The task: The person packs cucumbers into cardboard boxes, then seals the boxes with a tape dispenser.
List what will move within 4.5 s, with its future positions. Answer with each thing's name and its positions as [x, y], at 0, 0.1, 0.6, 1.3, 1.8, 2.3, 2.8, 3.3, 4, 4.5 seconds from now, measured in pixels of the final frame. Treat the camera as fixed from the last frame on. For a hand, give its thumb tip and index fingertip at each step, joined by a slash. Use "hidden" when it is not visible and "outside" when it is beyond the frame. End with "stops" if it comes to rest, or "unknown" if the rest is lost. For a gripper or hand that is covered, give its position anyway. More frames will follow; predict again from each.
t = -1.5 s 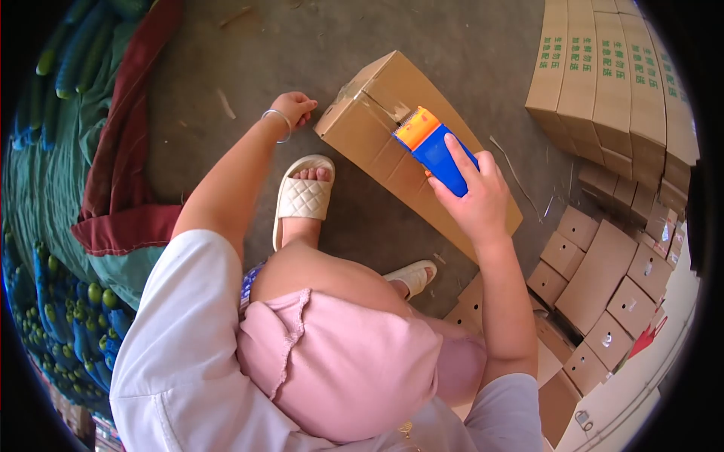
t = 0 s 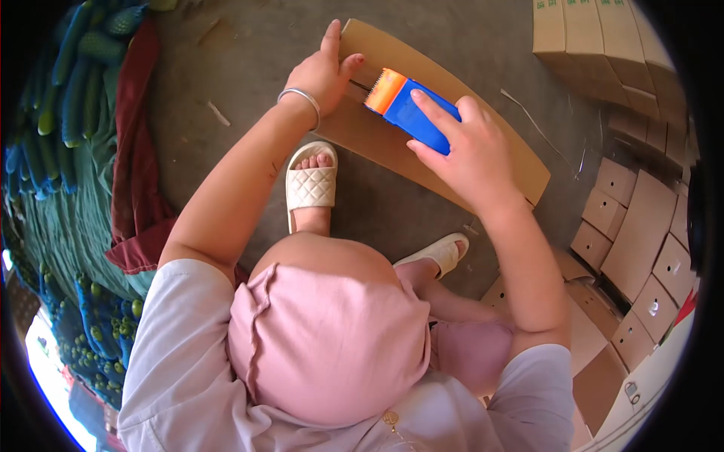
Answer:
long brown cardboard box: [430, 122] [435, 129] [444, 123] [474, 137] [483, 155] [441, 131] [480, 154] [406, 111] [495, 177] [494, 246]
blue and orange tape dispenser: [415, 111] [436, 124] [506, 167] [522, 176] [546, 224] [523, 213] [513, 212] [506, 205] [542, 293] [521, 312]
left hand: [359, 57]/[333, 27] [358, 57]/[330, 25] [369, 35]/[355, 4] [507, 110]/[498, 99] [501, 127]/[496, 101] [439, 81]/[444, 62] [501, 148]/[511, 129] [402, 51]/[408, 21] [444, 139]/[450, 102] [428, 267]/[480, 254]
right hand: [424, 147]/[420, 97] [446, 164]/[444, 114] [505, 202]/[512, 162] [517, 206]/[528, 172] [543, 244]/[553, 221] [516, 230]/[532, 210] [508, 230]/[519, 209] [502, 222]/[507, 201] [534, 298]/[551, 296] [505, 322]/[529, 323]

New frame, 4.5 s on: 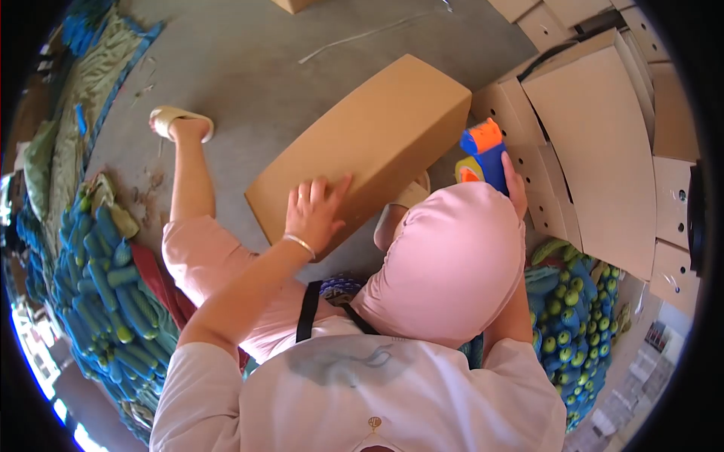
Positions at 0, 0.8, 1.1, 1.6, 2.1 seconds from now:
long brown cardboard box: [362, 153] [374, 136] [374, 136] [379, 154] [325, 117]
blue and orange tape dispenser: [484, 158] [454, 153] [464, 155] [463, 166] [385, 63]
left hand: [337, 224]/[345, 174] [426, 108]/[436, 127] [355, 54]/[362, 60] [371, 86]/[366, 85] [367, 140]/[360, 90]
right hand: [482, 186]/[508, 156] [447, 185]/[468, 145] [463, 189]/[473, 146] [458, 196]/[471, 158] [382, 82]/[391, 56]

